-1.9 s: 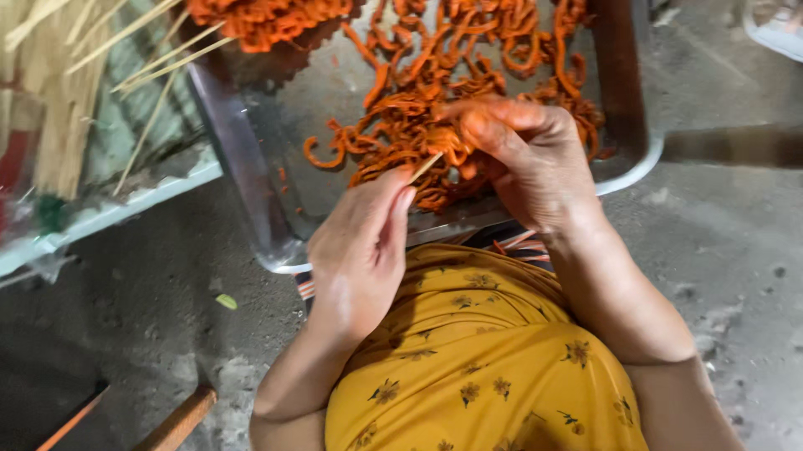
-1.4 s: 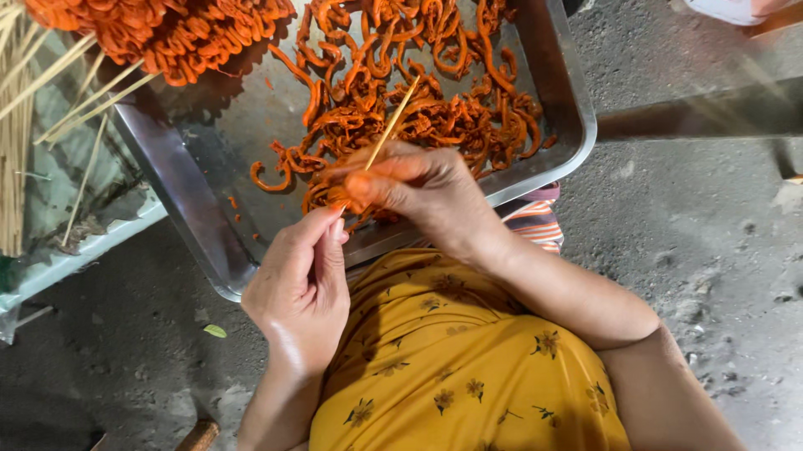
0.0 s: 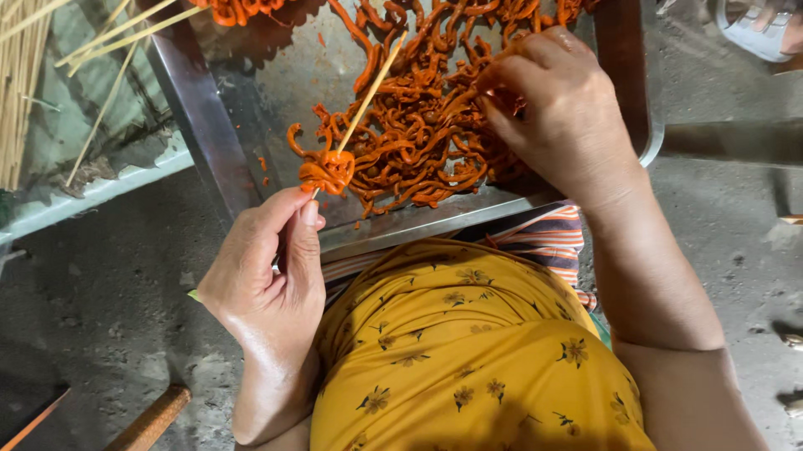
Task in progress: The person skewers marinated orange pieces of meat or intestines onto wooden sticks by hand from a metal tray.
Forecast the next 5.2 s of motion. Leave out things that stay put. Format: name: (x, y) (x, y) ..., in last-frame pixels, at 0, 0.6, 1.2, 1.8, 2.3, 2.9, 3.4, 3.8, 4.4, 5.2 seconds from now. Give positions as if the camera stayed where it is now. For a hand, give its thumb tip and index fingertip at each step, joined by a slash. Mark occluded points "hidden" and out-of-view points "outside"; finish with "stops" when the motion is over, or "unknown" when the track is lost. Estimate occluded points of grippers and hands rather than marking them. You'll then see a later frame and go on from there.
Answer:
wooden skewer: (358, 115) (331, 111) (315, 115) (396, 112) (399, 120) (417, 133) (427, 144) (425, 144) (419, 154) (413, 139)
coiled orange intestine piece: (327, 170) (304, 170) (292, 173) (359, 155) (362, 166) (372, 179) (383, 182) (383, 185) (375, 188) (369, 180)
long orange intestine strand: (499, 100) (484, 100) (462, 85) (469, 102) (507, 91) (510, 100) (486, 98) (488, 100) (477, 121) (499, 98)
left hand: (311, 202)/(301, 191) (290, 204)/(278, 197) (283, 206)/(270, 201) (342, 183)/(335, 170) (341, 191)/(334, 182) (349, 206)/(344, 194) (363, 204)/(356, 194) (364, 205)/(357, 194) (350, 206)/(344, 194) (348, 203)/(340, 190)
right hand: (484, 100)/(491, 85) (544, 119)/(537, 64) (453, 185)/(407, 125) (493, 125)/(465, 91) (541, 119)/(502, 78) (568, 101)/(557, 70) (508, 91)/(495, 69) (511, 90)/(507, 77) (504, 105)/(504, 86) (540, 116)/(554, 93)

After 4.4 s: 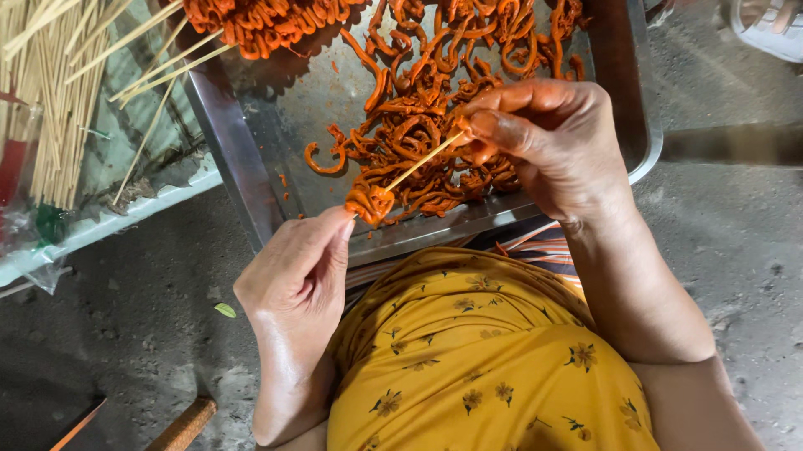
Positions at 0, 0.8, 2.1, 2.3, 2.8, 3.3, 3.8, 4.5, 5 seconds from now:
wooden skewer: (412, 169) (406, 155) (413, 161) (413, 160) (419, 161) (414, 167) (428, 158) stops
long orange intestine strand: (468, 135) (483, 115) (453, 126) (463, 120) (462, 120) (463, 131) (456, 130) (470, 116) (467, 116)
left hand: (348, 221)/(341, 210) (346, 218)/(338, 206) (351, 217)/(345, 208) (354, 218)/(347, 207) (359, 221)/(350, 207) (353, 223)/(347, 209) (364, 220)/(357, 206) stops
right hand: (493, 119)/(493, 100) (523, 130)/(535, 108) (505, 114)/(493, 96) (504, 100)/(484, 87) (493, 113)/(496, 99) (494, 123)/(495, 108) (464, 161)/(464, 111) (521, 95)/(517, 83) (512, 104)/(506, 87)

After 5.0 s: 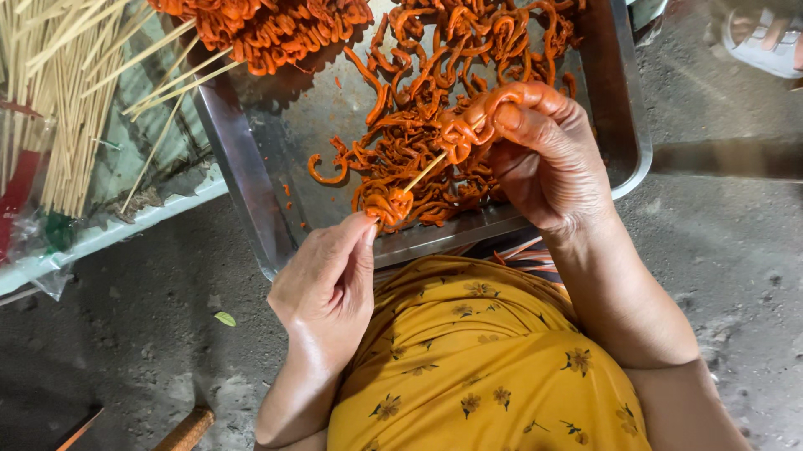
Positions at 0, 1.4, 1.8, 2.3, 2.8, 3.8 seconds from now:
long orange intestine strand: (468, 128) (467, 135) (451, 140) (440, 134) (465, 133) (451, 140)
right hand: (512, 117)/(506, 100) (507, 118)/(488, 112) (482, 135)/(480, 121) (498, 145)/(505, 125) (518, 110)/(518, 95) (493, 125)/(490, 109)

